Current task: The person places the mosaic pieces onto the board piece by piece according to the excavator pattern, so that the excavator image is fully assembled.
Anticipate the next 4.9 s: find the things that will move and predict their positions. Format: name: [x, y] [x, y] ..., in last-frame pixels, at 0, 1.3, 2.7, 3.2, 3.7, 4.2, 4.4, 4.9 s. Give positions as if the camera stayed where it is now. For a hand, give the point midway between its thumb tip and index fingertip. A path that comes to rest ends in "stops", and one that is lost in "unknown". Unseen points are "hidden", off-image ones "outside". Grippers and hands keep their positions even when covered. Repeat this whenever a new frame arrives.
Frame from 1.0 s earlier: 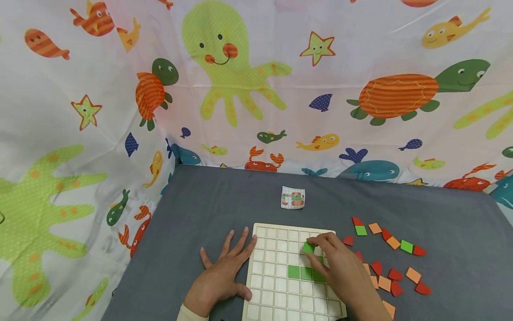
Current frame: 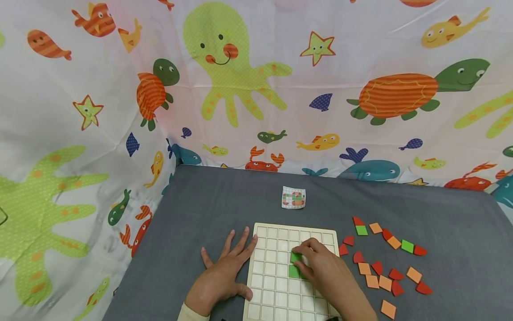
red quarter-circle tile: [344, 251] hidden [343, 247] [343, 247] [348, 248] [321, 251] [313, 253] [308, 258]
right hand: [294, 258] [334, 244] [344, 247] [343, 248] [349, 250] [325, 252] [316, 255] [309, 259]

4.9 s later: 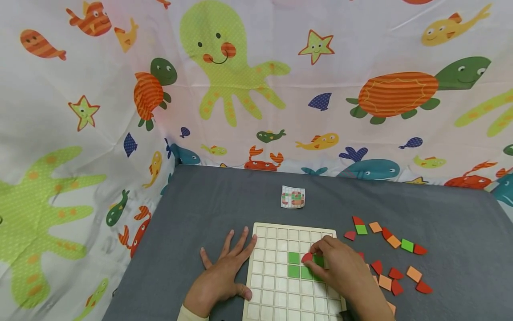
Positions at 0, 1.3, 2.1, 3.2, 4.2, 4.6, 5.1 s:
red quarter-circle tile: [350, 235] hidden [350, 235] [308, 259] [295, 286] stops
right hand: [308, 258] [330, 243] [352, 236] [313, 261] [296, 287] [292, 288] [302, 280]

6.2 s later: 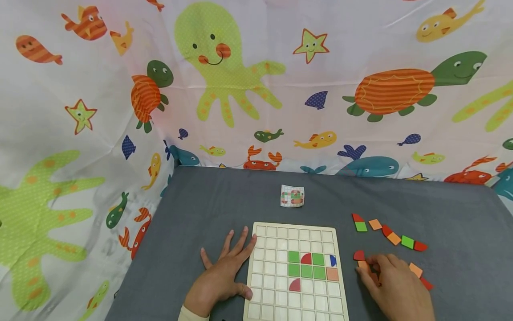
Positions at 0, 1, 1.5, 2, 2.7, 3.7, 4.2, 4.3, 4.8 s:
orange square tile: [363, 266] [343, 267] [318, 282] [309, 286] stops
right hand: [363, 268] [344, 270] [317, 283] [307, 286] [305, 288] [324, 281] [361, 278] [363, 279] [366, 282]

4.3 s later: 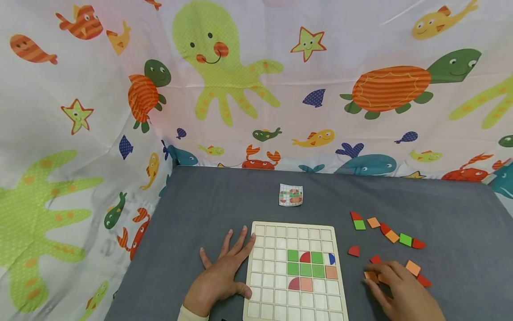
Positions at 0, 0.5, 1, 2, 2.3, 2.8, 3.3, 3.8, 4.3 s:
orange square tile: [371, 277] [371, 277] [369, 277] [325, 284] [320, 286] stops
right hand: [362, 277] [365, 279] [363, 277] [327, 289] [322, 291] [320, 292] [318, 290] stops

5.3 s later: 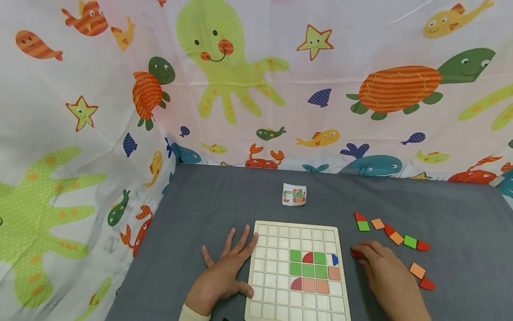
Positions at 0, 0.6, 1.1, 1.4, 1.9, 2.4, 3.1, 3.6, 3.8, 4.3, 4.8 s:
red quarter-circle tile: [357, 253] [354, 257] [346, 268] [342, 279] [337, 287] stops
right hand: [355, 255] [354, 261] [341, 270] [338, 282] [333, 290] [333, 291] [333, 291] [336, 291] [342, 286] [375, 271] [377, 267]

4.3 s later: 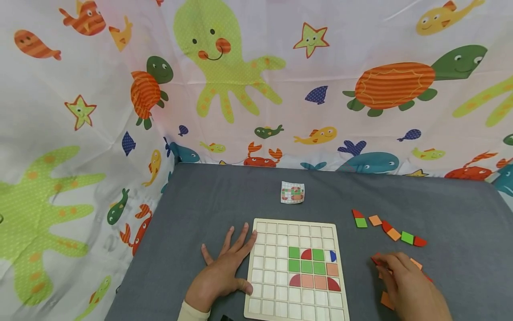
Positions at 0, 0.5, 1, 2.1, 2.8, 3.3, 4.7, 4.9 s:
red quarter-circle tile: [376, 259] [375, 258] [375, 257] [359, 258] [306, 284] [297, 291] [293, 292] [292, 293]
right hand: [373, 267] [374, 263] [372, 262] [358, 261] [308, 287] [297, 296] [294, 293] [295, 288]

